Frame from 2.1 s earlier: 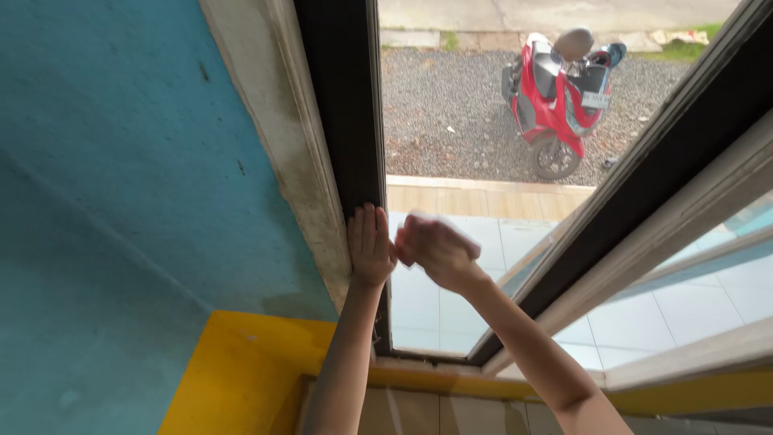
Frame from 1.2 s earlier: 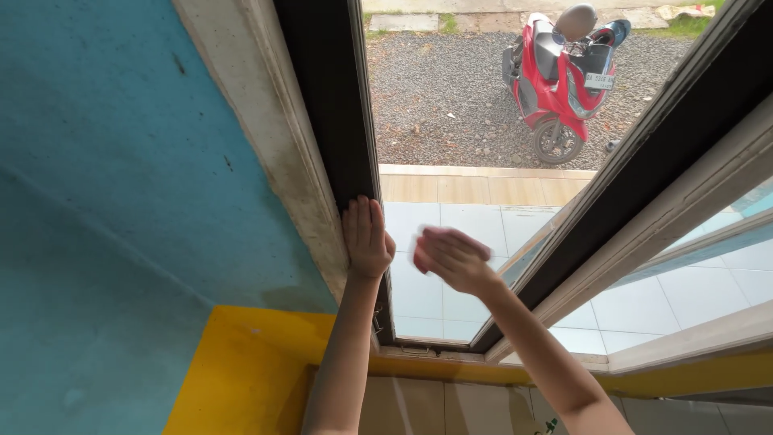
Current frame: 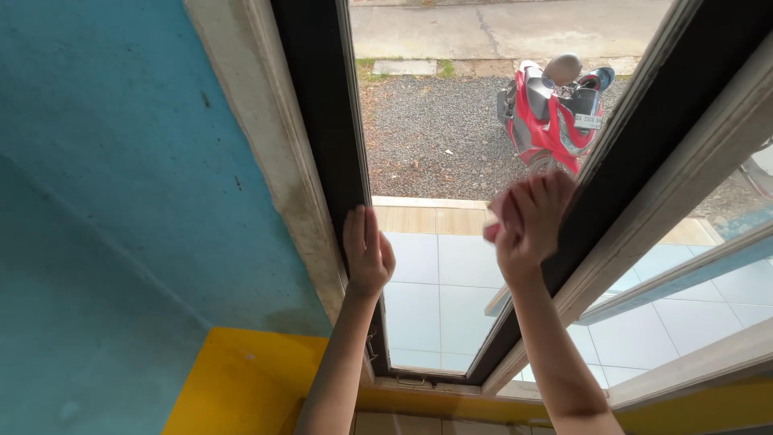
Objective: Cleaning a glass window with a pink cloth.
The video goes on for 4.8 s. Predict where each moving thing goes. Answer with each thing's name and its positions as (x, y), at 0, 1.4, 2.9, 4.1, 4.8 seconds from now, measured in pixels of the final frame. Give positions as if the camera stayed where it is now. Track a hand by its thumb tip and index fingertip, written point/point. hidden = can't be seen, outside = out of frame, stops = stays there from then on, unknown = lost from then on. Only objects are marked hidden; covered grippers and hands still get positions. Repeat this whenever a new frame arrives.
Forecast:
pink cloth: (519, 205) (430, 258) (426, 232) (505, 250) (468, 271)
left hand: (379, 233)/(370, 210) (369, 228)/(367, 202) (366, 231)/(367, 201) stops
right hand: (511, 206)/(517, 188) (414, 269)/(401, 267) (419, 251)/(398, 232) (492, 261)/(486, 252) (465, 277)/(465, 260)

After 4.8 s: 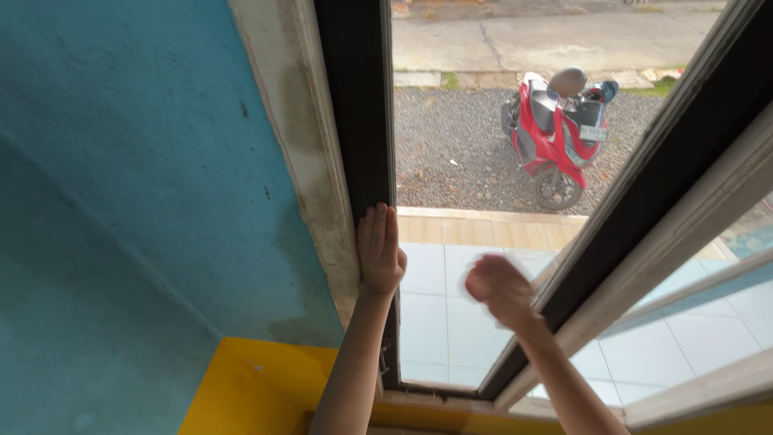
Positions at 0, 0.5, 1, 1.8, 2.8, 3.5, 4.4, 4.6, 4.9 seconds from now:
pink cloth: (489, 274) (443, 216) (545, 225) (551, 217) (478, 198) (501, 187) (452, 196) (448, 262) (540, 247)
right hand: (486, 280)/(486, 263) (417, 223)/(412, 216) (539, 222)/(539, 209) (545, 220)/(548, 200) (463, 220)/(459, 197) (490, 195)/(484, 175) (433, 208)/(426, 206) (427, 272)/(420, 266) (538, 256)/(524, 244)

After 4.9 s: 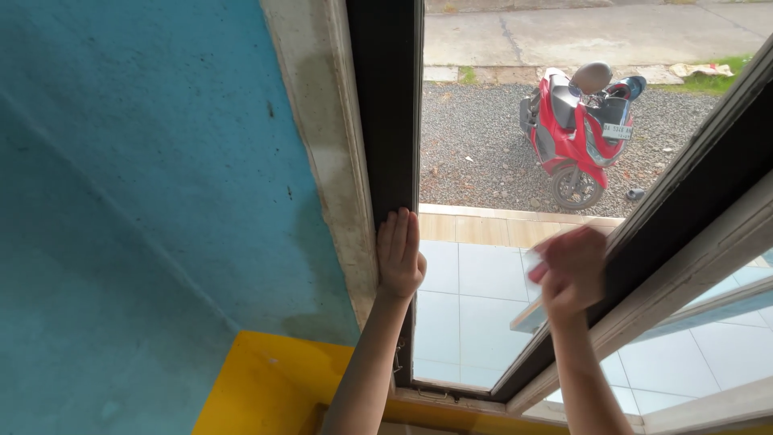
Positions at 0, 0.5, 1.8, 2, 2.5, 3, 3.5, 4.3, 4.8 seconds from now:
pink cloth: (563, 251) (470, 259) (573, 206) (497, 192) (534, 253) (466, 251) (569, 211) (576, 206) (509, 265)
right hand: (561, 261)/(546, 248) (450, 269)/(435, 264) (569, 209)/(570, 185) (483, 219)/(479, 207) (515, 264)/(513, 250) (435, 264)/(430, 255) (552, 219)/(552, 197) (558, 214)/(568, 185) (478, 270)/(484, 261)

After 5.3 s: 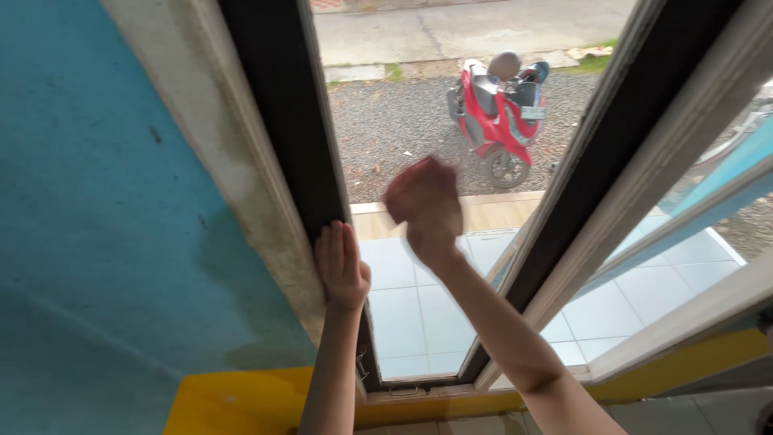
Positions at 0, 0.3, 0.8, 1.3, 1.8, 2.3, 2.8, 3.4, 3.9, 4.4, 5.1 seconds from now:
pink cloth: (420, 187) (430, 260) (488, 170) (408, 249) (475, 296) (475, 308) (456, 301) (438, 286) (418, 240) (414, 236) (500, 196)
left hand: (346, 255)/(347, 225) (348, 252)/(348, 223) (350, 249)/(353, 222) (359, 254)/(356, 224) (418, 284)/(410, 262) (471, 320)/(461, 287) (442, 311)/(451, 294) (409, 288)/(405, 299) (426, 251)/(399, 241) (429, 247)/(410, 218) (540, 199)/(550, 170)
right hand: (412, 201)/(400, 189) (401, 275)/(401, 273) (481, 178)/(481, 153) (385, 264)/(374, 253) (477, 292)/(480, 280) (493, 322)/(469, 291) (487, 311)/(484, 276) (474, 296)/(477, 282) (444, 253)/(458, 239) (551, 217)/(622, 196) (614, 189)/(692, 170)

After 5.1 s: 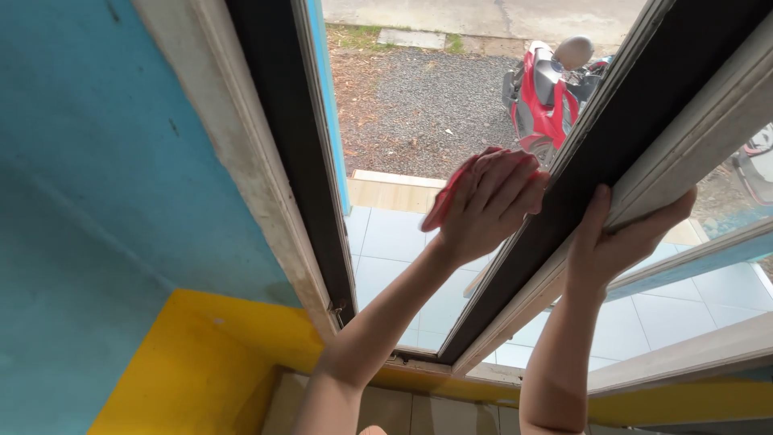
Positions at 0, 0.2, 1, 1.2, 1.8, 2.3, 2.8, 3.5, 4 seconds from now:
pink cloth: (481, 185) (444, 173) (482, 165) (389, 161) (481, 177) (448, 181) (447, 208) (433, 225) (473, 209)
left hand: (523, 195)/(535, 165) (464, 192)/(472, 169) (510, 181)/(520, 164) (403, 154)/(414, 147) (516, 195)/(515, 183) (460, 208)/(460, 178) (448, 209)/(414, 163) (396, 224)/(394, 207) (470, 225)/(458, 210)
right hand: (600, 196)/(688, 189) (605, 193)/(694, 183) (604, 183)/(695, 172) (606, 188)/(698, 175) (607, 192)/(712, 183) (475, 223)/(495, 198) (451, 229)/(482, 200) (478, 231)/(477, 218) (506, 229)/(531, 209)

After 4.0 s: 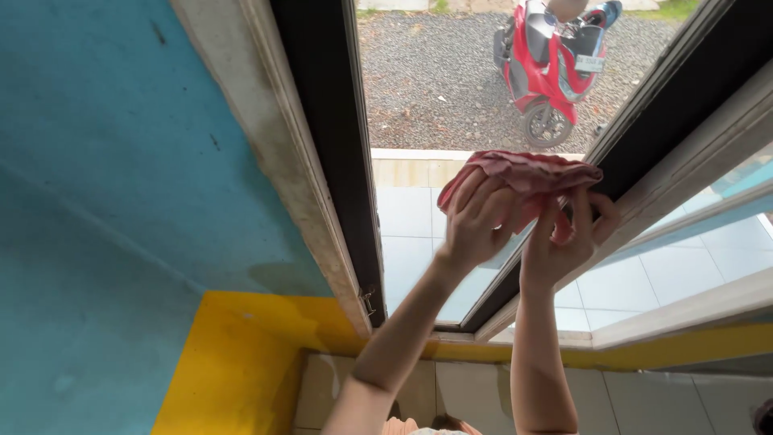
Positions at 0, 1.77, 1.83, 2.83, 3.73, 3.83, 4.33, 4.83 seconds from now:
pink cloth: (519, 184) (399, 183) (399, 180) (406, 168) (400, 163) (421, 168) (514, 176) (441, 169)
left hand: (520, 199)/(509, 186) (381, 207)/(390, 187) (406, 205)/(404, 187) (411, 202)/(410, 184) (402, 196)/(404, 176) (424, 202)/(429, 185) (487, 201)/(495, 186) (443, 203)/(445, 190)
right hand: (552, 200)/(577, 179) (404, 201)/(407, 177) (414, 194)/(414, 174) (417, 189)/(418, 164) (409, 188)/(411, 163) (430, 190)/(436, 166) (488, 199)/(506, 183) (443, 198)/(452, 176)

